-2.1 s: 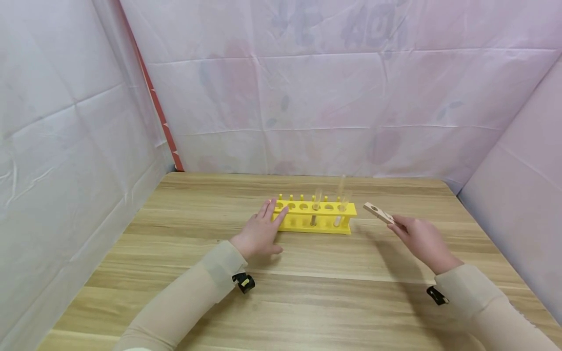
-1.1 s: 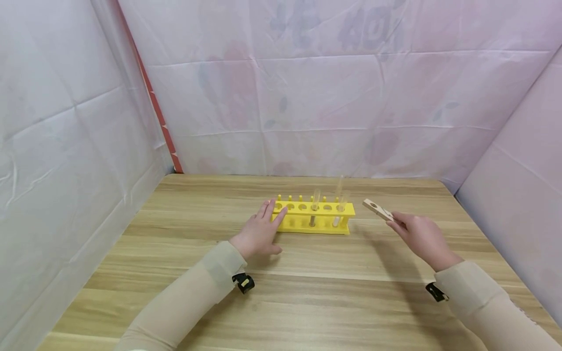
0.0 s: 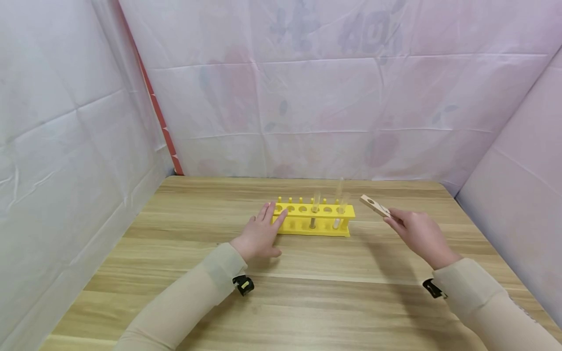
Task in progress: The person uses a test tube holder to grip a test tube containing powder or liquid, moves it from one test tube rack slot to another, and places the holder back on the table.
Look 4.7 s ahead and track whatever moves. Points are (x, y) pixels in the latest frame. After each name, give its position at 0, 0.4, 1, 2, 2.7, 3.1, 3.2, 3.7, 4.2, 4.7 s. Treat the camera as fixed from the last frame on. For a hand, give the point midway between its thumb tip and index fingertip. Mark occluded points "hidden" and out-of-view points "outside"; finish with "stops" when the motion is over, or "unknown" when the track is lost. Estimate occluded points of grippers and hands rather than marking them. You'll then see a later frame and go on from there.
wooden test tube holder: (380, 209) (380, 207) (379, 206) (374, 204) (373, 201) (371, 199) (371, 198) (367, 195) (363, 196) (359, 195)
right hand: (398, 221) (397, 221) (396, 219) (390, 215) (391, 217) (390, 214) (389, 214) (387, 211) (383, 212) (379, 211)

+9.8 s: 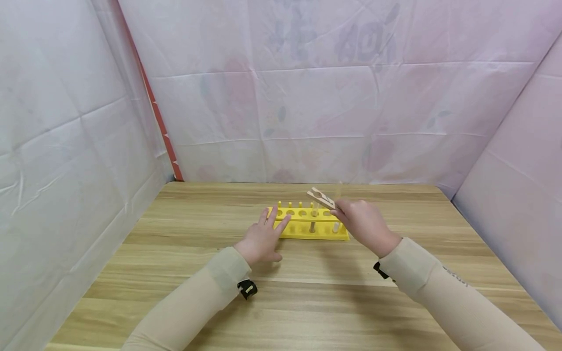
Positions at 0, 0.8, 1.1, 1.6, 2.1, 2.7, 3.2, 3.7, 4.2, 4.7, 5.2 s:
wooden test tube holder: (326, 200) (325, 202) (326, 203) (325, 205) (324, 207) (323, 209) (322, 212) stops
right hand: (347, 218) (346, 220) (346, 221) (346, 222) (345, 224) (344, 226) (343, 228) (343, 229) stops

